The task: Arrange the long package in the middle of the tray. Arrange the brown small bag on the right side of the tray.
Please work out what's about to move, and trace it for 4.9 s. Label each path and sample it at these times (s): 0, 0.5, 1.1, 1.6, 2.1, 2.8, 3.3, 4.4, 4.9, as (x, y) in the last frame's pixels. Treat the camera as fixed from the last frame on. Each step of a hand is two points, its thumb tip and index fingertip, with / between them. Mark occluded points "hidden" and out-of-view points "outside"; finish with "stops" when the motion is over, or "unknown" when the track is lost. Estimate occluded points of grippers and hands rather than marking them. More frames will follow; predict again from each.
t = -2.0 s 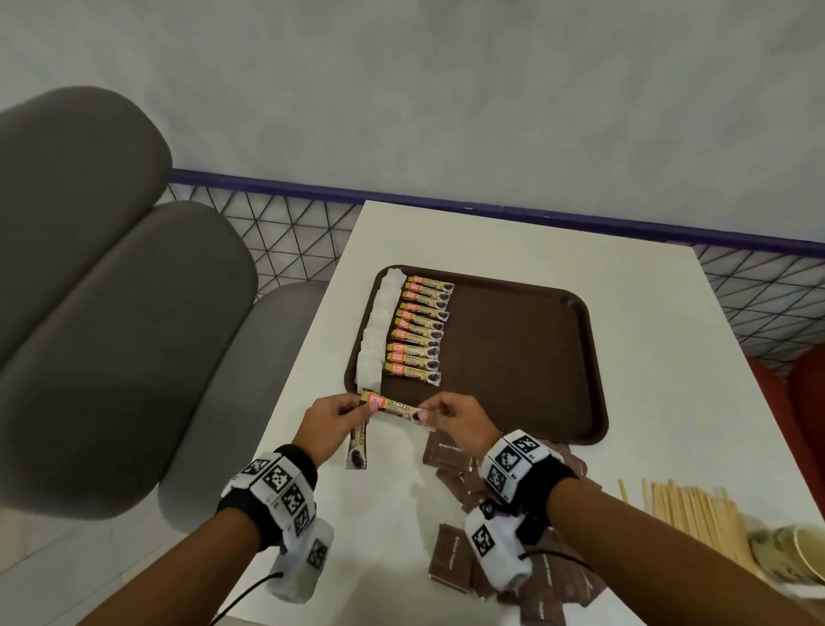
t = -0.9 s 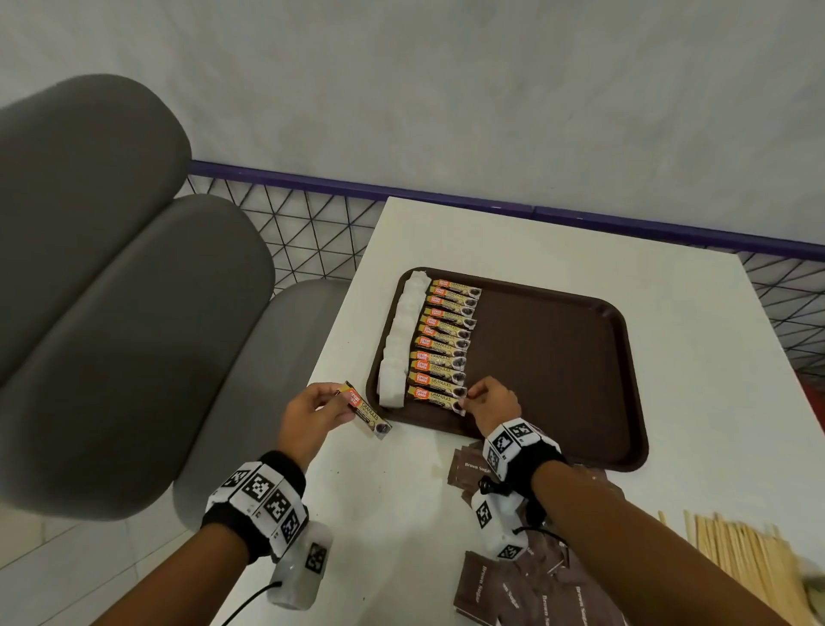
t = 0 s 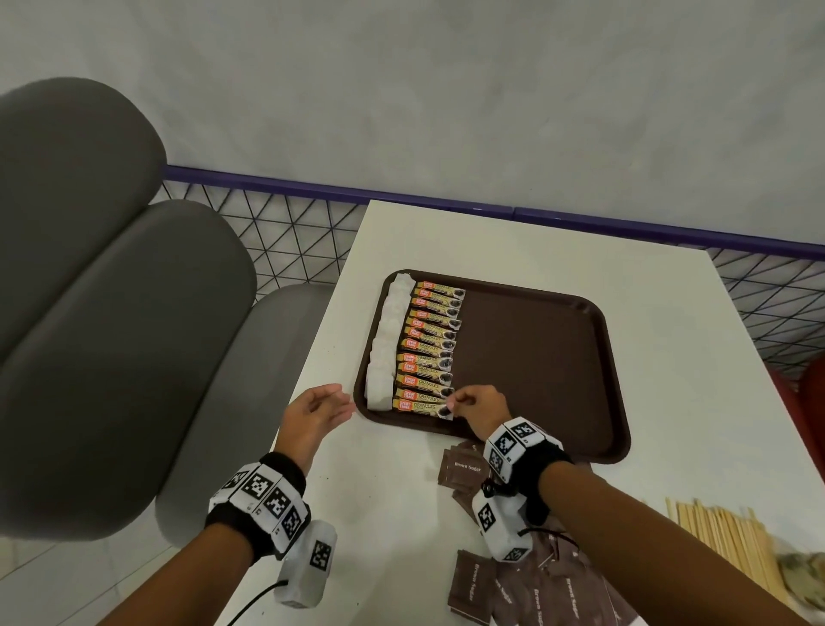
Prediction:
bunch of brown sugar packets: (467, 471) (467, 471) (467, 471) (526, 484) (493, 480) (511, 459) (520, 447) (469, 402) (420, 381)
small brown sugar packet: hidden hidden hidden hidden hidden hidden hidden (470, 379) (487, 292)
left hand: (342, 393)/(341, 386) (351, 420)/(352, 413) (380, 442)/(389, 435) (469, 482)/(444, 441) (466, 495)/(453, 464) (455, 466)/(456, 463) (475, 389)/(494, 397) (444, 370)/(466, 378) (421, 384)/(423, 371)
right hand: (451, 405)/(446, 407) (446, 410)/(446, 410) (518, 409)/(511, 407) (560, 467)/(588, 475) (479, 485)/(517, 451) (499, 486)/(503, 447) (487, 454)/(494, 409) (478, 393)/(476, 384) (496, 302)/(498, 296)

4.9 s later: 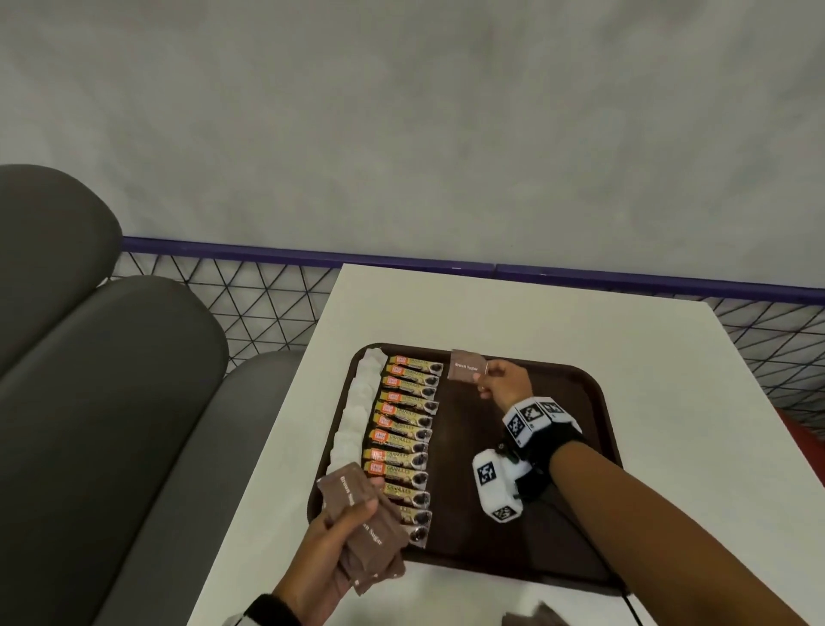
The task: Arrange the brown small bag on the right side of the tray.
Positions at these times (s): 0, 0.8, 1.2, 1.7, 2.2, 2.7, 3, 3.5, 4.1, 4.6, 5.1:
bunch of brown sugar packets: (363, 527) (356, 518) (384, 512) (376, 504) (357, 494) (351, 490) (356, 490) (374, 488) (364, 492) (351, 487) (337, 484)
small brown sugar packet: hidden hidden hidden (410, 471) (472, 374) (462, 371) (459, 370) (457, 373) (457, 373) (457, 373) hidden
small brown sugar packet: hidden hidden hidden hidden hidden hidden hidden hidden (438, 443) (469, 388) (458, 382)
left hand: (379, 508)/(385, 483) (371, 530)/(382, 483) (397, 511)/(400, 486) (379, 488)/(391, 468) (364, 488)/(366, 456) (344, 472)/(358, 450) (349, 475)/(354, 447) (369, 478)/(366, 450) (373, 480)/(370, 451) (348, 471)/(355, 443) (340, 472)/(341, 446)
right hand: (475, 379)/(478, 373) (471, 369)/(491, 362) (415, 424)/(423, 419) (410, 477)/(419, 465) (475, 381)/(481, 376) (468, 378)/(477, 373) (463, 378)/(478, 370) (425, 421)/(430, 417) (440, 442)/(444, 437) (477, 393)/(475, 382) (469, 386)/(475, 376)

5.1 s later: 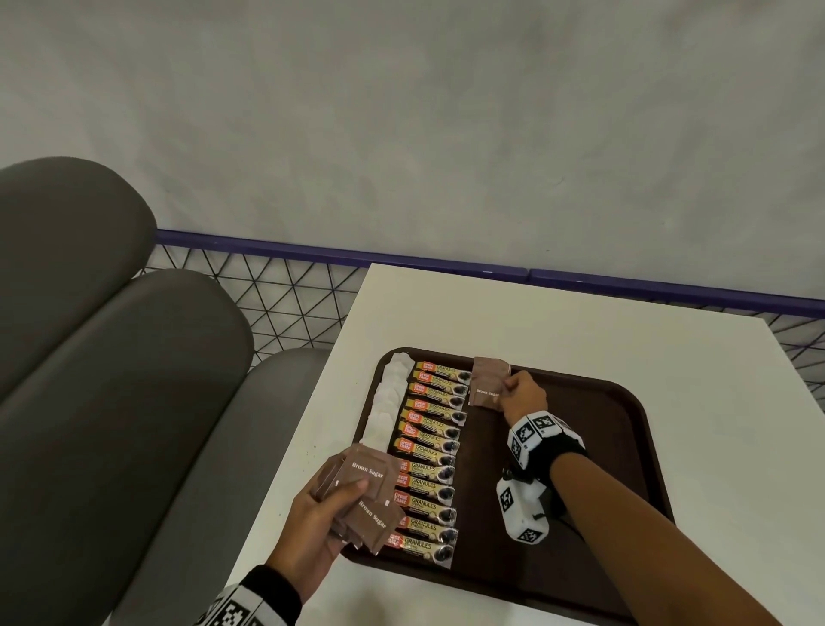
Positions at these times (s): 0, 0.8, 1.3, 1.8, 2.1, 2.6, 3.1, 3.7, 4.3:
bunch of brown sugar packets: (362, 497) (393, 502) (397, 513) (372, 501) (361, 496) (361, 492) (377, 494) (367, 495) (348, 492)
small brown sugar packet: hidden hidden (444, 454) (496, 414) (491, 405) (487, 404) (492, 415) hidden hidden
small brown sugar packet: hidden hidden hidden hidden hidden hidden (419, 489) (494, 428) (485, 416)
left hand: (365, 485)/(367, 457) (404, 491)/(397, 454) (398, 501)/(408, 462) (370, 480)/(376, 454) (359, 491)/(364, 454) (364, 489)/(361, 449) (394, 488)/(386, 445) (377, 497)/(376, 457) (358, 487)/(362, 458)
right hand: (499, 397)/(506, 387) (430, 455)/(435, 456) (452, 467)/(455, 458) (505, 423)/(516, 421) (500, 414)/(510, 412) (496, 408)/(513, 404) (415, 490)/(422, 485) (499, 440)/(507, 426) (494, 425)/(501, 413)

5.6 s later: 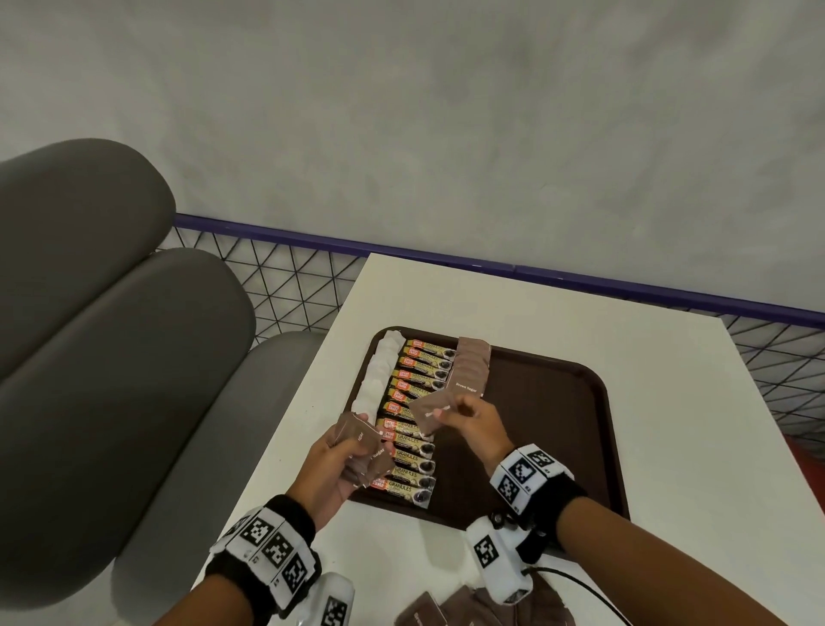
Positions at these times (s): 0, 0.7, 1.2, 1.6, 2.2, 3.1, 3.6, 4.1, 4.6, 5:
bunch of brown sugar packets: (360, 448) (358, 440) (355, 439) (363, 439) (362, 453) (340, 440) (356, 436) (359, 445) (343, 449) (344, 440)
small brown sugar packet: (434, 410) (469, 398) (463, 392) (463, 392) (467, 393) hidden hidden hidden hidden hidden
small brown sugar packet: hidden hidden hidden hidden (411, 417) (462, 397) (462, 399) (461, 402) hidden hidden
small brown sugar packet: hidden hidden hidden hidden hidden hidden hidden (393, 439) (464, 410) (462, 406)
left hand: (370, 446)/(376, 418) (373, 433)/(378, 413) (365, 435)/(369, 412) (370, 435)/(374, 414) (386, 447)/(381, 433) (355, 438)/(361, 424) (370, 437)/(371, 419) (388, 440)/(384, 428) (351, 438)/(365, 425) (351, 434)/(355, 428)
right hand: (434, 413)/(436, 406) (471, 397)/(480, 400) (466, 391)/(482, 400) (463, 392)/(473, 396) (416, 414)/(419, 407) (471, 402)/(479, 393) (436, 402)/(441, 397) (397, 440)/(407, 430) (468, 411)/(472, 404) (468, 408)/(476, 400)

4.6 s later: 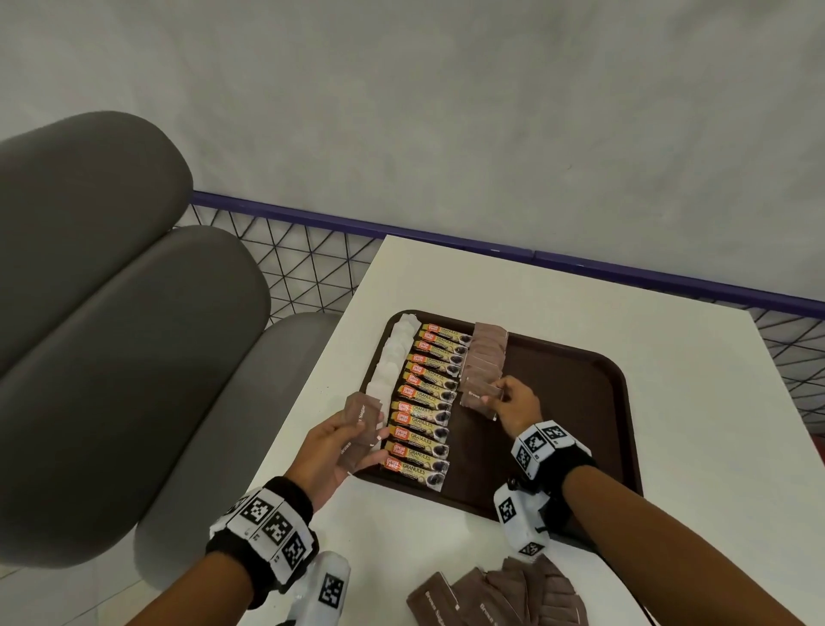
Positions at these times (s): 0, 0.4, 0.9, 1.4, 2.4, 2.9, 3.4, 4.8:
bunch of brown sugar packets: (358, 430) (360, 421) (374, 420) (385, 438) (372, 425) (387, 420) hidden hidden
small brown sugar packet: hidden hidden hidden (418, 422) (475, 401) hidden hidden hidden
small brown sugar packet: hidden hidden hidden hidden hidden hidden (416, 419) (472, 408)
left hand: (367, 420)/(381, 408) (366, 415)/(370, 410) (380, 418)/(381, 408) (397, 430)/(399, 411) (371, 420)/(374, 412) (387, 417)/(394, 404) (402, 420)/(400, 413) (440, 468)/(448, 441)
right hand: (483, 397)/(487, 390) (483, 394)/(491, 386) (465, 378)/(477, 366) (420, 417)/(425, 412) (481, 407)/(495, 395) (453, 393)/(462, 377) (423, 425)/(430, 414) (484, 418)/(494, 406)

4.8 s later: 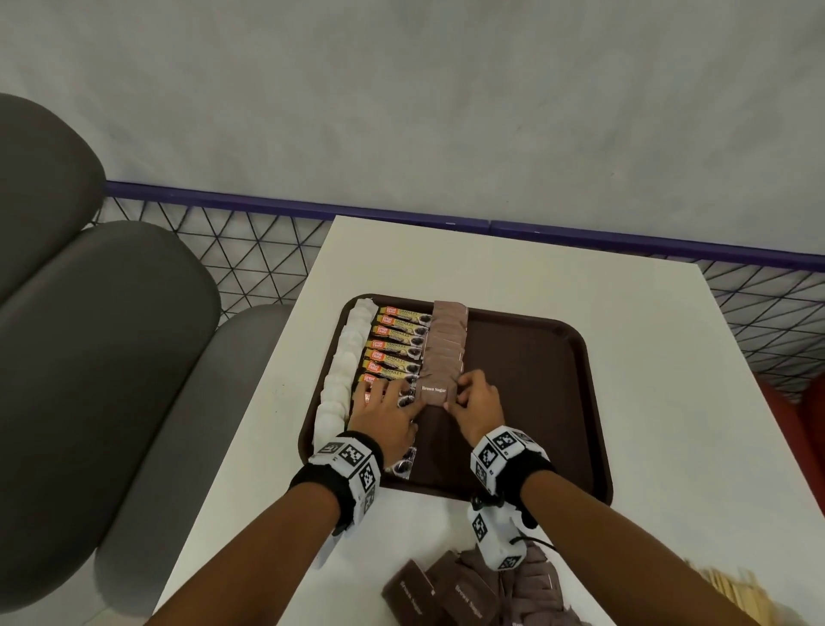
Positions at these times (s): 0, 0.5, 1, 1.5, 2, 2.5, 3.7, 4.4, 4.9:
bunch of brown sugar packets: hidden (464, 592) (452, 604) (440, 583) (463, 553) (413, 534) (356, 524) (337, 506) (332, 507)
small brown sugar packet: hidden hidden hidden hidden hidden hidden (435, 424) (437, 402) (436, 398)
small brown sugar packet: hidden hidden hidden hidden hidden (407, 577) (351, 556) (326, 623) (326, 623)
left hand: (408, 455)/(414, 426) (407, 583)/(423, 534) outside/(428, 545) (440, 614)/(433, 525) (417, 561)/(408, 497) (436, 500)/(448, 488) (375, 491)/(385, 485) (342, 491)/(357, 471) (335, 488)/(354, 458)
right hand: (449, 399)/(458, 386) (486, 544)/(479, 528) (461, 602)/(481, 511) (440, 600)/(438, 544) (462, 558)/(460, 524) (408, 528)/(409, 477) (448, 428)/(453, 424) (449, 404)/(455, 403) (435, 407)/(458, 388)

